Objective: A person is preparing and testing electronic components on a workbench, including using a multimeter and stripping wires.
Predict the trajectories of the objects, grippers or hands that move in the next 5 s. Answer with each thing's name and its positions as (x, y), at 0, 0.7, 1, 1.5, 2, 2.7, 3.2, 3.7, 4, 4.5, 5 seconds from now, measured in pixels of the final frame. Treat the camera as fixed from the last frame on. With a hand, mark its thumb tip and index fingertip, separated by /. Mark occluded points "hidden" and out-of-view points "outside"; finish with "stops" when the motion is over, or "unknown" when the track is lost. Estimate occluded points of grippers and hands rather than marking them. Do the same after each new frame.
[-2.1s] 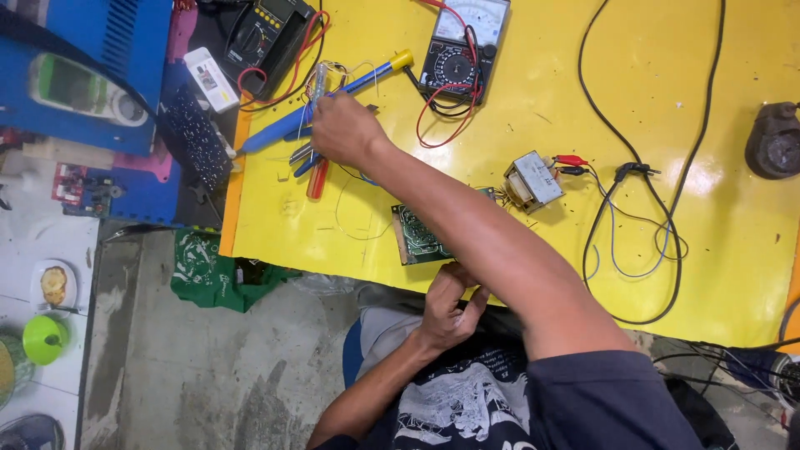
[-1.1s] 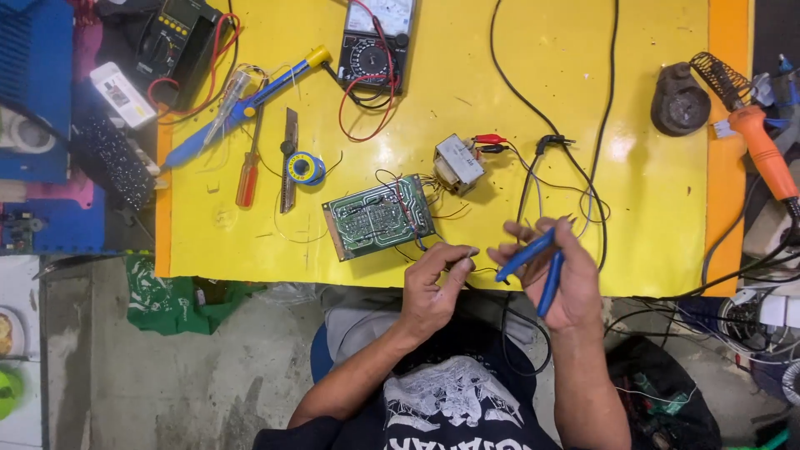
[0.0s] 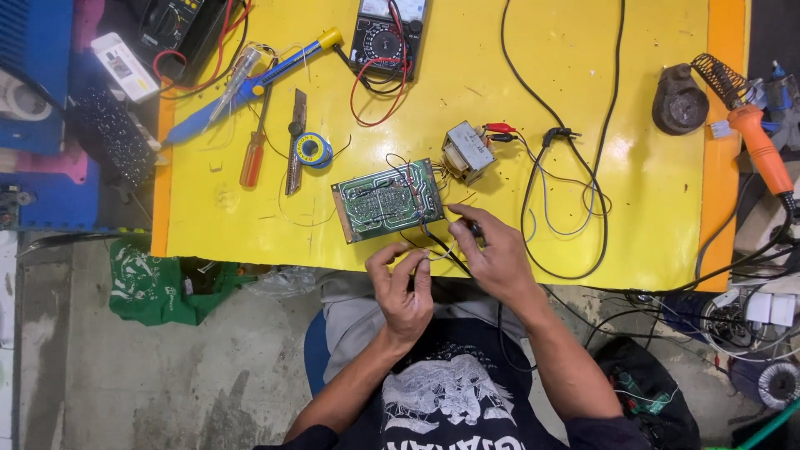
blue-handled wire cutters: (474, 231) (486, 174) (491, 171) (512, 153) (535, 238) (500, 236) (488, 241) (488, 238) (488, 239) (490, 240) (494, 238)
thin grey wire: (434, 251) (449, 247) (454, 248) (469, 236) (484, 228) (470, 233) stops
left hand: (426, 259)/(428, 252) (413, 243)/(413, 237) (418, 240)/(418, 233) (433, 226)/(433, 220) (466, 249)/(469, 245) (467, 243)/(471, 238) (472, 242)/(472, 234) (469, 238)/(474, 231) (471, 241)/(475, 234) (472, 242)/(475, 236) (472, 241)/(479, 240)
right hand: (453, 224)/(450, 212) (465, 178)/(495, 164) (472, 171)/(496, 162) (487, 148)/(513, 141) (511, 232)/(507, 216) (488, 233)/(482, 217) (486, 241)/(473, 220) (488, 238)/(476, 216) (486, 238)/(477, 217) (487, 235)/(477, 219) (492, 230)/(477, 210)

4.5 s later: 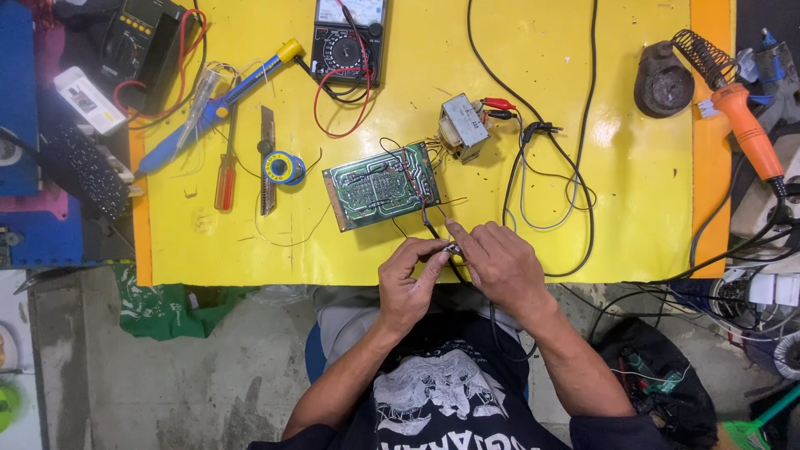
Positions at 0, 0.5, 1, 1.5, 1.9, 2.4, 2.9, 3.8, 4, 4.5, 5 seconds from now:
blue-handled wire cutters: (459, 252) (461, 252) (464, 252) (470, 251) (482, 249) (486, 259) (484, 254) stops
thin grey wire: (446, 243) (448, 242) (449, 240) (450, 237) (445, 231) stops
left hand: (446, 252)/(449, 245) (445, 250)/(452, 249) (449, 251)/(457, 252) (454, 251)/(462, 256) (483, 258)/(472, 249) (484, 254)/(474, 254) (480, 250)/(471, 253) (468, 249)/(476, 248) (468, 247)/(476, 252) (470, 246)/(480, 254) (477, 251)/(479, 255)
right hand: (461, 242)/(450, 227) (465, 238)/(448, 219) (472, 237)/(453, 219) (476, 235)/(463, 221) (485, 242)/(473, 226) (493, 257)/(479, 237) (491, 258)/(477, 229) (489, 231)/(472, 214) (490, 233)/(471, 215) (483, 229)/(470, 206) (487, 231)/(477, 214)

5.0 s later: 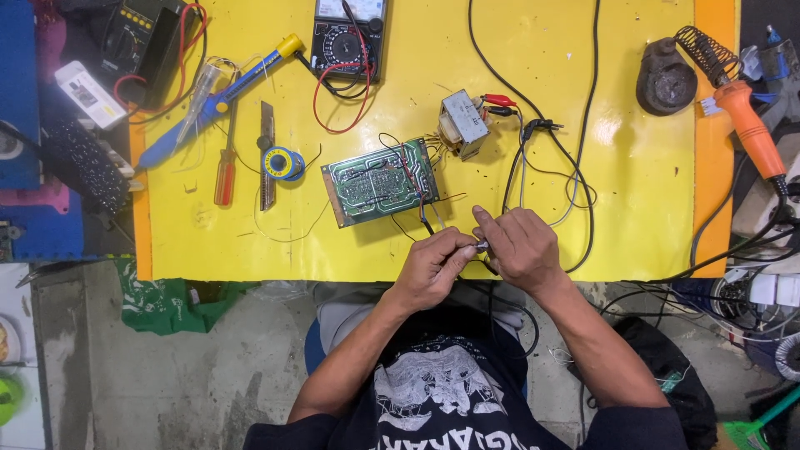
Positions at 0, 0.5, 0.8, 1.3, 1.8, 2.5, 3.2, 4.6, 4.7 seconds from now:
blue-handled wire cutters: (485, 247) (487, 256) (484, 252) (522, 246) (507, 241) (480, 246) stops
left hand: (476, 246)/(478, 251) (483, 253)/(475, 258) (481, 248)/(469, 256) (478, 243)/(468, 237) (467, 243)/(469, 239) (471, 245)/(473, 241) (468, 247)/(474, 245) (474, 239)/(468, 249) (473, 237)/(468, 247)
right hand: (486, 227)/(476, 210) (489, 255)/(478, 233) (485, 251)/(481, 227) (499, 235)/(490, 224) (488, 226)/(481, 214) (479, 239)/(469, 225) (474, 228)/(477, 214) (480, 248)/(472, 228) (480, 245)/(472, 226)

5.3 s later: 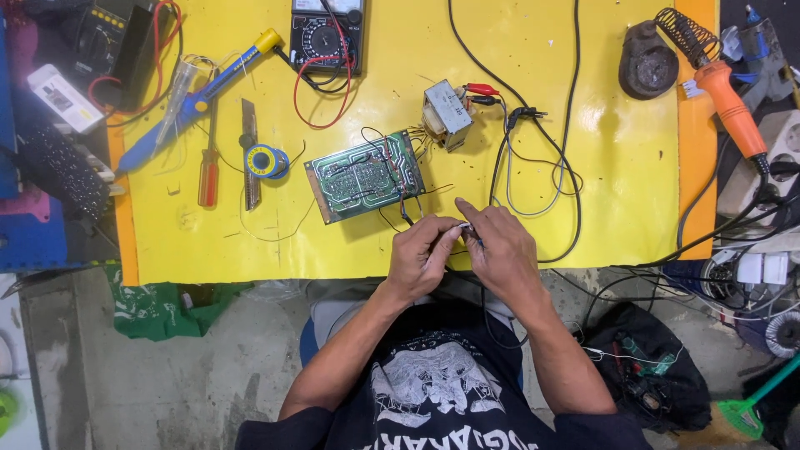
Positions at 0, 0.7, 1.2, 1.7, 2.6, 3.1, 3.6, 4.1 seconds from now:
blue-handled wire cutters: (474, 235) (474, 229) (475, 233) (473, 223) (475, 215) (470, 216) (474, 217) (471, 223)
left hand: (458, 227)/(465, 227) (464, 227)/(468, 226) (463, 227)/(453, 239) (459, 216)/(454, 226) (454, 213)/(462, 215) (457, 216)/(466, 221) (467, 223)/(467, 217) (469, 223)/(460, 232)
right hand: (466, 227)/(457, 207) (474, 215)/(469, 205) (472, 235)/(465, 220) (467, 224)/(462, 210) (463, 203)/(462, 184) (461, 204)/(458, 186) (473, 208)/(468, 198) (474, 227)/(465, 210)

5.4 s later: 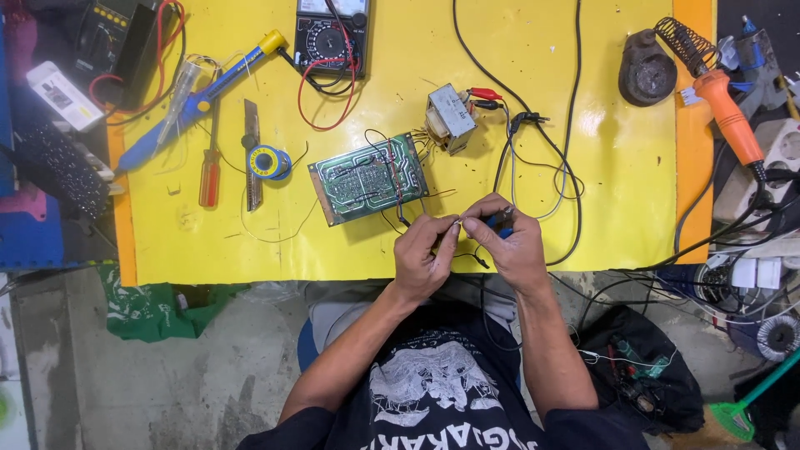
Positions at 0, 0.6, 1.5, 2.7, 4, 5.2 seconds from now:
blue-handled wire cutters: (500, 225) (498, 229) (503, 249) (492, 245) stops
left hand: (456, 224)/(459, 219) (448, 227)/(452, 227) (449, 230)/(452, 231) (448, 235)/(457, 232) (442, 229)/(448, 237) (442, 227)/(448, 239)
right hand: (465, 218)/(464, 215) (469, 215)/(464, 209) (470, 232)/(466, 217) (457, 230)/(456, 228) (453, 233)/(452, 231) (457, 228)/(455, 222)

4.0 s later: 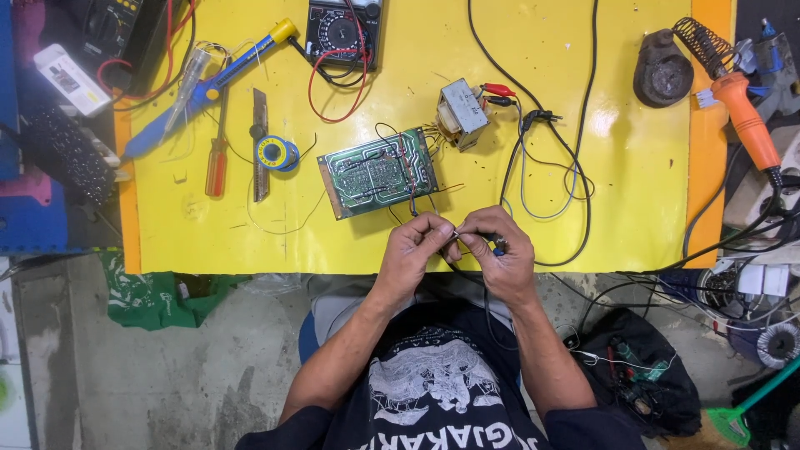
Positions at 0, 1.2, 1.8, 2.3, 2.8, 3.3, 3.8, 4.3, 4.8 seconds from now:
blue-handled wire cutters: (498, 245) (499, 239) (513, 237) (497, 245) (494, 239) (493, 240) (502, 241) (502, 246) (500, 256)
right hand: (462, 230)/(461, 228) (467, 225)/(464, 219) (480, 226)/(477, 219) (461, 243)/(455, 234) (463, 235)/(460, 230) (465, 229)/(462, 227) (460, 234)/(468, 220) (468, 226)/(467, 232) (468, 232)/(467, 230)

